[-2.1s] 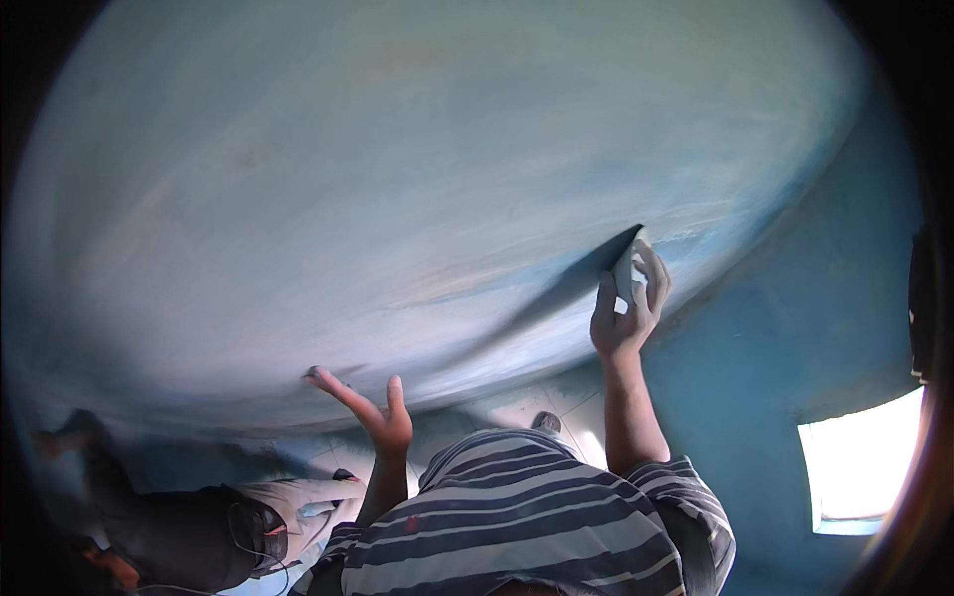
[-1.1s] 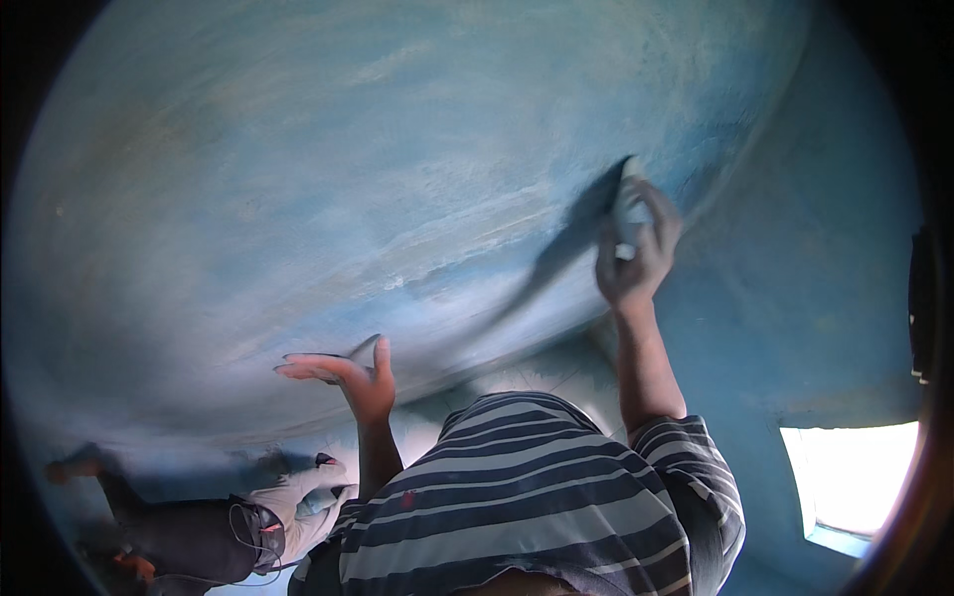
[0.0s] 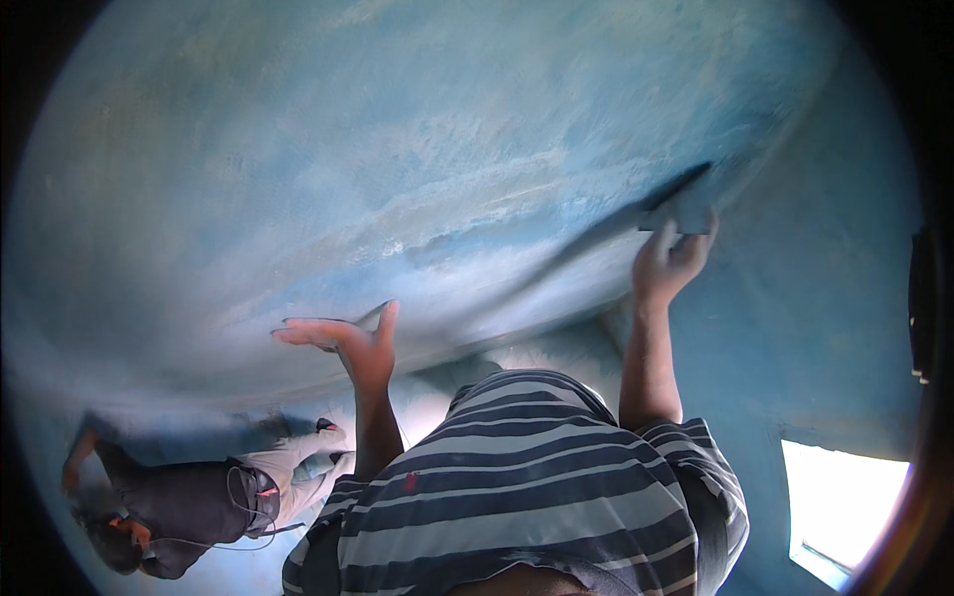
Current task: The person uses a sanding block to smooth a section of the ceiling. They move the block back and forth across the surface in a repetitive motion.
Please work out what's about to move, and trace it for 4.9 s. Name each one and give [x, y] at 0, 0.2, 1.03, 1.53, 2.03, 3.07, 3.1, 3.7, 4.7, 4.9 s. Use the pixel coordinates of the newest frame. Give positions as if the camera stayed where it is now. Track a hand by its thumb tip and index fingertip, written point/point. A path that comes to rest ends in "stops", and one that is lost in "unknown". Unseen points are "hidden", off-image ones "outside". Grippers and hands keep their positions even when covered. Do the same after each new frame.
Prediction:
gray sanding block: [683, 206] [692, 202] [478, 261] [421, 281] [337, 297] [400, 269] [410, 267] [440, 240] [617, 199] [572, 202]
left hand: [392, 306]/[290, 325] [392, 313]/[290, 327] [248, 358]/[202, 368] [269, 358]/[213, 351] [273, 362]/[219, 349] [276, 369]/[225, 354] [276, 368]/[225, 353] [265, 355]/[221, 349] [341, 315]/[270, 315] [338, 312]/[268, 314]
right hand: [667, 221]/[674, 201] [678, 220]/[684, 204] [481, 271]/[471, 256] [404, 290]/[393, 283] [343, 302]/[337, 305] [386, 276]/[383, 259] [398, 272]/[402, 244] [426, 250]/[419, 243] [583, 221]/[587, 196] [560, 218]/[563, 192]

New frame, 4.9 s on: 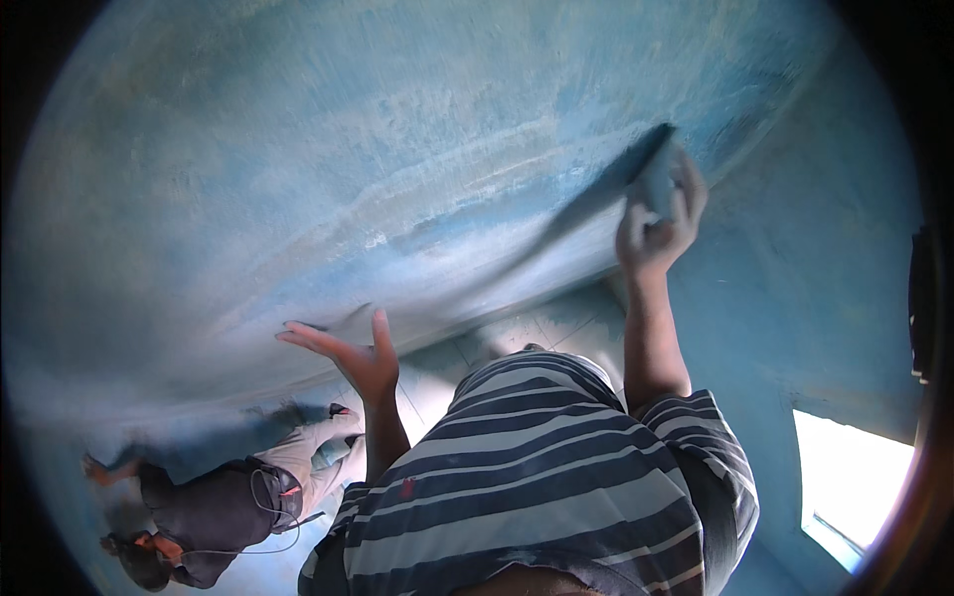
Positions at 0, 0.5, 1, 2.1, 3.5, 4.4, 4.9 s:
gray sanding block: [657, 177] [646, 190] [558, 210] [444, 279] [450, 315] [548, 271] [636, 230]
left hand: [374, 314]/[288, 325] [369, 327]/[290, 333] [249, 363]/[200, 392] [274, 388]/[218, 387] [301, 408]/[238, 406] [279, 406]/[229, 414] [363, 389]/[283, 388]
right hand: [643, 195]/[649, 166] [625, 211]/[628, 180] [552, 232]/[548, 204] [441, 284]/[419, 279] [439, 310]/[427, 306] [530, 279]/[524, 287] [628, 247]/[632, 215]

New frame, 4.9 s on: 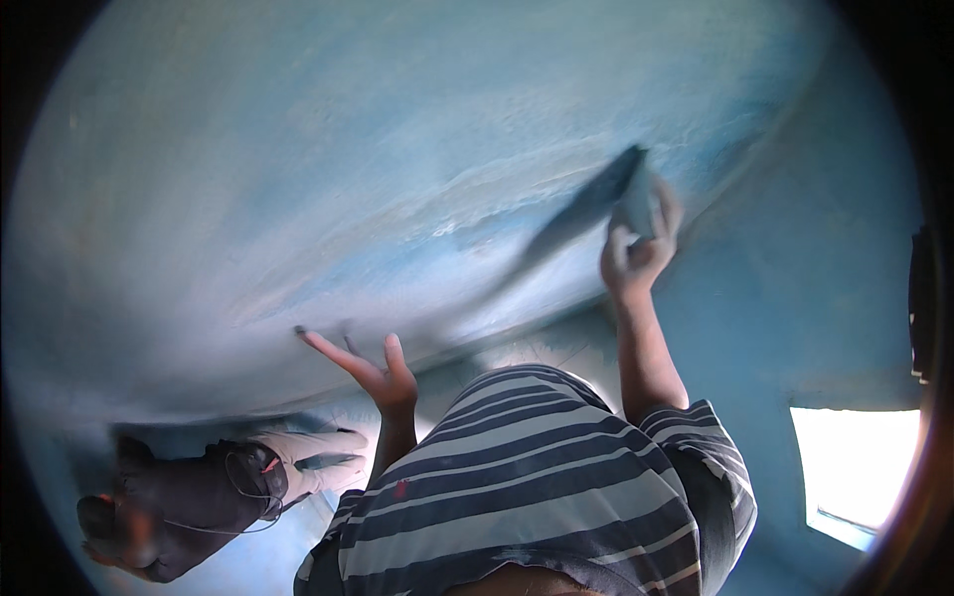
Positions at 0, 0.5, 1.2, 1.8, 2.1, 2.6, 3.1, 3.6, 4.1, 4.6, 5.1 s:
gray sanding block: [635, 200] [675, 189] [683, 195] [666, 203] [652, 196] [594, 224] [559, 254] [571, 263] [587, 251] [518, 259] [540, 258]
left hand: [386, 341]/[309, 332] [424, 312]/[335, 316] [426, 305]/[338, 304] [414, 302]/[344, 305] [346, 308]/[288, 325] [309, 305]/[256, 317] [345, 315]/[280, 321] [353, 322]/[287, 325] [358, 323]/[290, 324] [364, 332]/[293, 324] [363, 333]/[292, 324]
right hand: [629, 215]/[631, 187] [665, 208]/[674, 179] [660, 216]/[666, 190] [642, 214]/[653, 193] [631, 210]/[642, 186] [587, 234]/[584, 214] [551, 258]/[549, 247] [568, 260]/[560, 251] [576, 256]/[577, 237] [525, 264]/[515, 249] [537, 261]/[526, 248]

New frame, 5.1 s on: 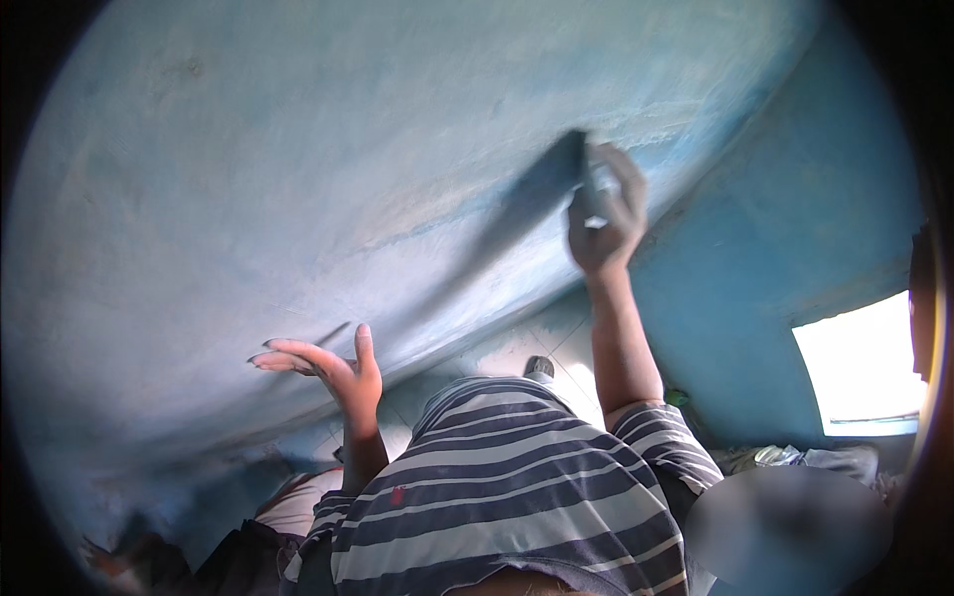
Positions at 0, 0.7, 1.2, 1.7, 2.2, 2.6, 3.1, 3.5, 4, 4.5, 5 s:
gray sanding block: [595, 179] [572, 182] [556, 194] [594, 165] [609, 136] [662, 95] [616, 131] [688, 102] [579, 166] [622, 143] [635, 133]
left hand: [365, 328]/[270, 344] [363, 319]/[267, 346] [362, 317]/[265, 347] [339, 337]/[270, 362] [347, 332]/[271, 358] [374, 315]/[279, 345] [406, 275]/[292, 332] [406, 288]/[323, 314] [418, 275]/[314, 323] [434, 273]/[326, 324] [437, 273]/[330, 326]
right hand: [589, 184]/[579, 170] [563, 197]/[573, 208] [555, 205]/[556, 211] [572, 183]/[570, 157] [601, 144]/[601, 141] [625, 116]/[637, 81] [620, 153]/[619, 123] [659, 122]/[664, 94] [580, 196]/[607, 196] [609, 175]/[633, 173] [629, 167]/[636, 152]

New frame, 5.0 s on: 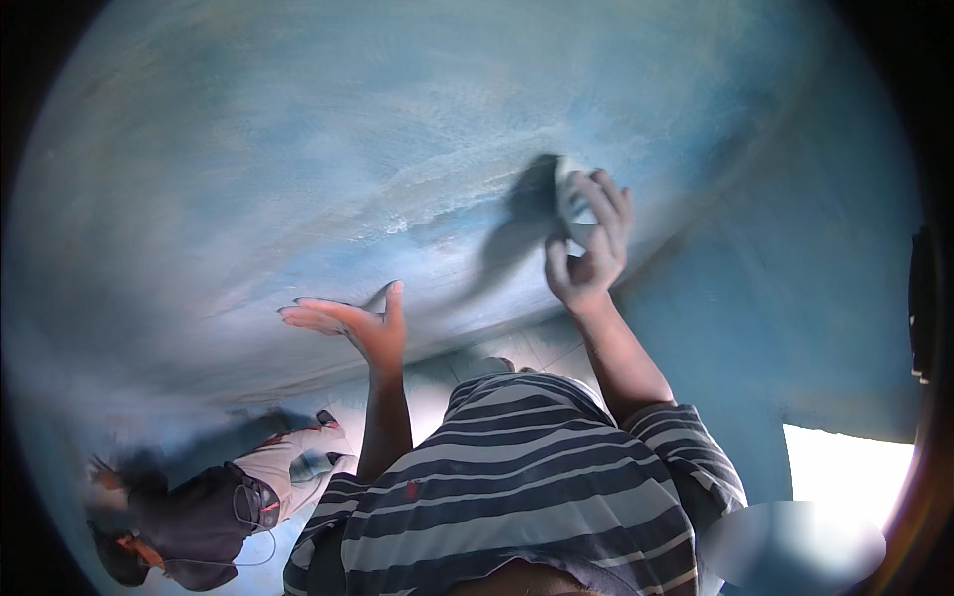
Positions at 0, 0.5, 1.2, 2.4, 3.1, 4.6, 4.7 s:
gray sanding block: [575, 200] [554, 219] [636, 233] [630, 226] [604, 246] [514, 241] [504, 244]
left hand: [393, 281]/[296, 304] [402, 290]/[308, 314] [282, 318]/[224, 342] [318, 310]/[240, 312] unknown
right hand: [566, 231]/[567, 219] [555, 246]/[564, 247] [618, 248]/[628, 259] [614, 230]/[616, 246] [605, 247]/[605, 239] [527, 249]/[532, 255] [525, 250]/[534, 267]

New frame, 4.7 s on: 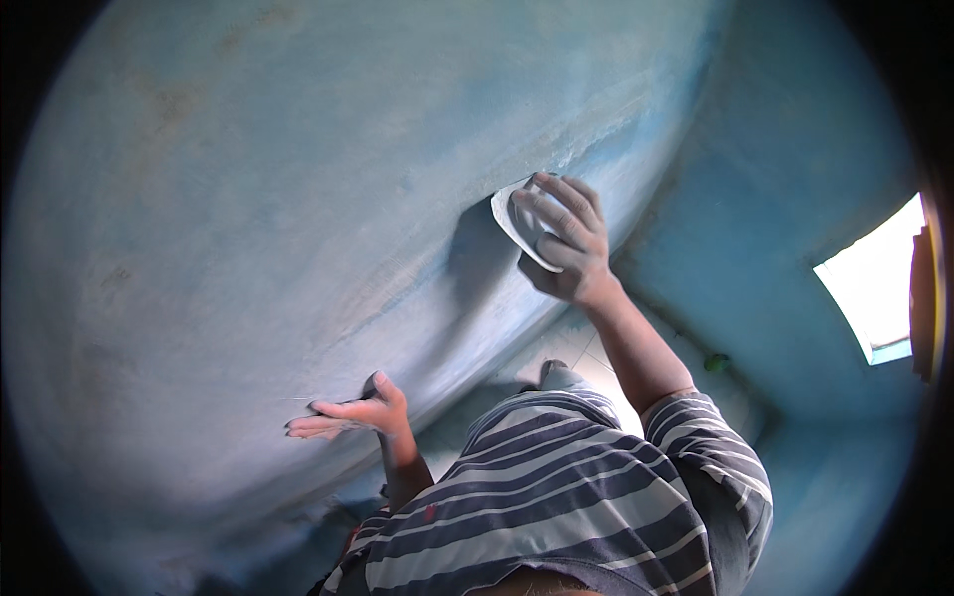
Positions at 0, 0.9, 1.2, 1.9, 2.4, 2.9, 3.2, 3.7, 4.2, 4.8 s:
gray sanding block: [523, 221] [551, 194] [555, 189] [566, 184] [573, 175] [508, 232] [528, 219] [612, 138] [619, 131] [581, 99]
right hand: [543, 217]/[560, 227] [555, 209]/[565, 218] [553, 207]/[559, 209] [544, 216]/[549, 216] [552, 204]/[561, 213] [530, 230]/[526, 229] [526, 222]/[541, 234] [604, 145]/[610, 131] [617, 130]/[624, 115] [612, 84]/[610, 72]

